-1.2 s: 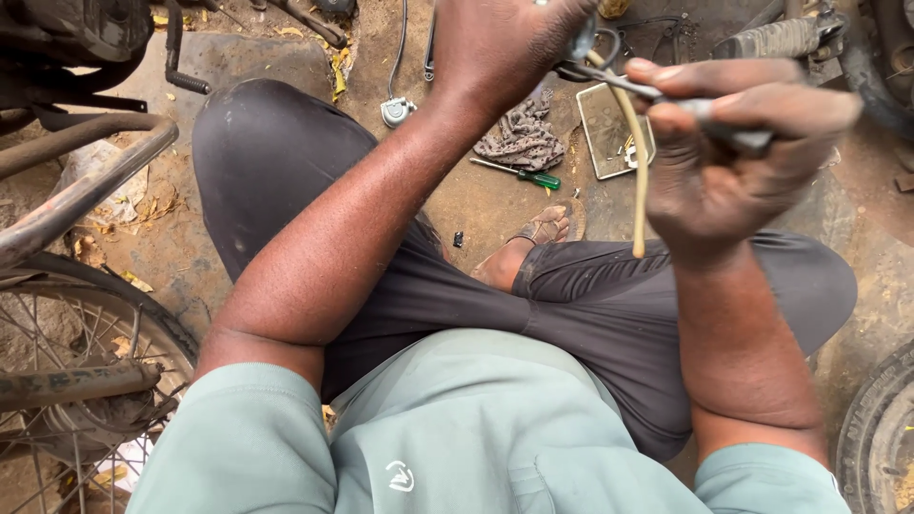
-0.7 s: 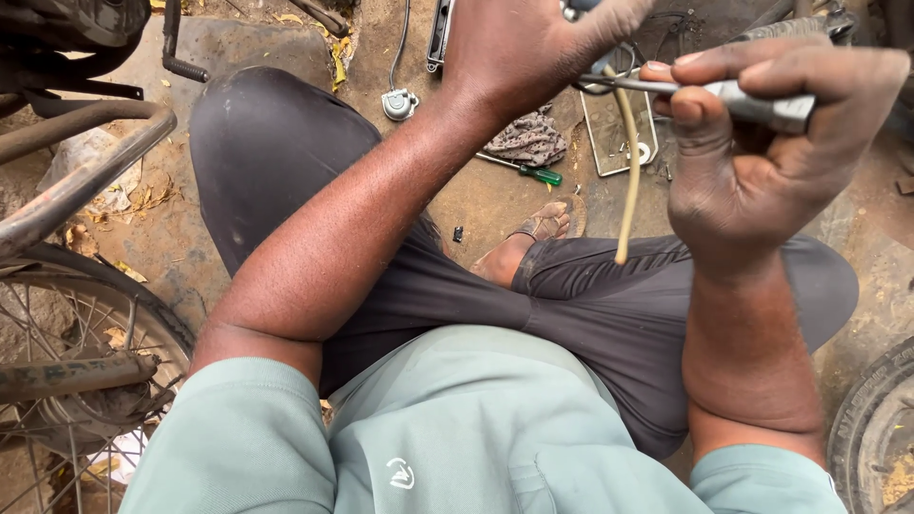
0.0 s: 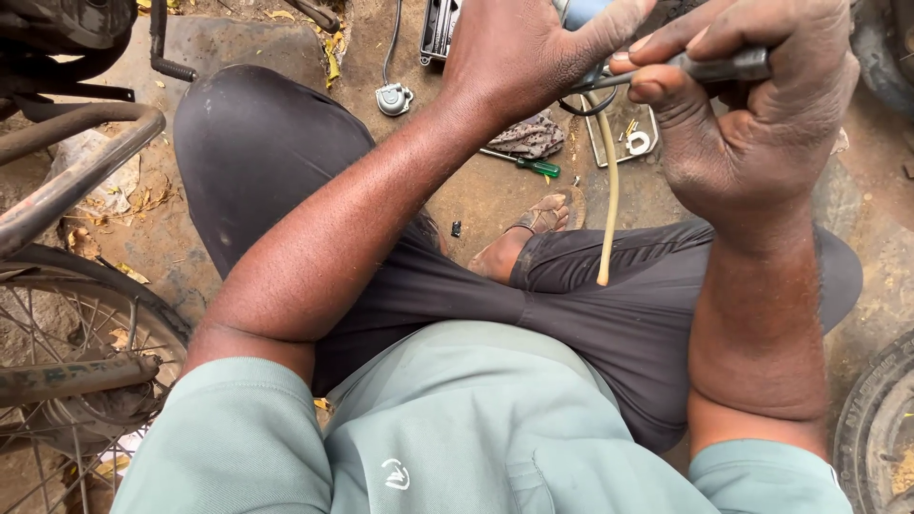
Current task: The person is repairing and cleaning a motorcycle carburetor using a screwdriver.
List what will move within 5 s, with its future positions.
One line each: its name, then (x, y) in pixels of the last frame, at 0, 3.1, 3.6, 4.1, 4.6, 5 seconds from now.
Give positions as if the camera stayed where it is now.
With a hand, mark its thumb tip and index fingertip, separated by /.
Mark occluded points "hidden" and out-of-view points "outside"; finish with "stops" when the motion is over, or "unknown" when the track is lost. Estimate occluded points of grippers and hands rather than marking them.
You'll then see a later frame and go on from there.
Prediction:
silver metal-handled screwdriver: (678, 71) (675, 90) (672, 77) (670, 85) (695, 66) (690, 54)
right hand: (659, 84)/(715, 52) (639, 99)/(738, 76) (652, 66)/(720, 70) (637, 91)/(712, 69) (678, 50)/(735, 57) (673, 36)/(735, 18)

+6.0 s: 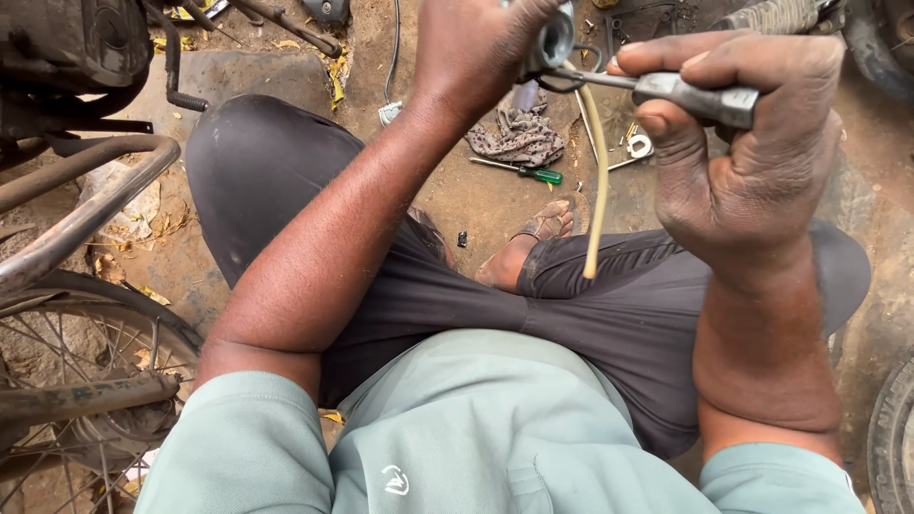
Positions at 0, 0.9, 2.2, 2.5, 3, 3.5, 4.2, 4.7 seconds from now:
metal carburetor with yellow hose: (548, 36) (546, 28) (537, 40) (539, 54) (546, 52) (546, 49) (507, 20) (512, 29)
silver metal-handled screwdriver: (657, 89) (683, 77) (698, 90) (702, 79) (696, 103) (702, 70) outside (672, 86)
left hand: (556, 1)/outside outside/(527, 2) (517, 8)/outside (537, 6)/(549, 0) outside/(553, 1) (541, 3)/(552, 16) outside outside
right hand: (634, 108)/(719, 77) (668, 102)/(747, 70) (687, 101)/(762, 83) (705, 90)/(773, 61) (695, 105)/(771, 79) (711, 70)/(771, 37) outside (683, 114)/(758, 88)

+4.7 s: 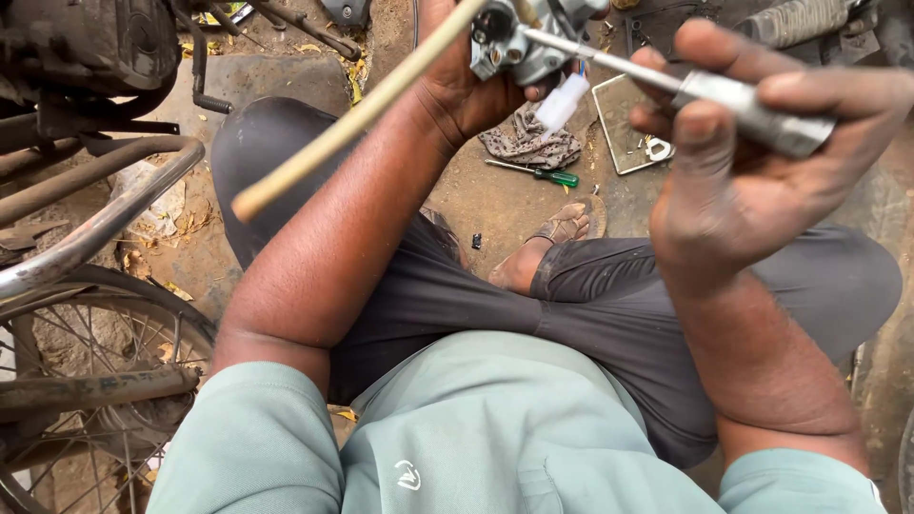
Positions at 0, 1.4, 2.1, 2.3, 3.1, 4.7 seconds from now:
metal carburetor with yellow hose: (526, 31) (507, 28) (510, 23) (527, 7) (569, 18) hidden
silver metal-handled screwdriver: (683, 89) (578, 128) (594, 99) (633, 71) (649, 53) (640, 125)
left hand: outside (409, 32)/(469, 45) outside outside outside unknown
right hand: (693, 117)/(771, 92) (557, 142)/(569, 91) (573, 110)/(579, 79) (618, 91)/(625, 92) (573, 70)/(597, 46) (627, 140)/(630, 106)

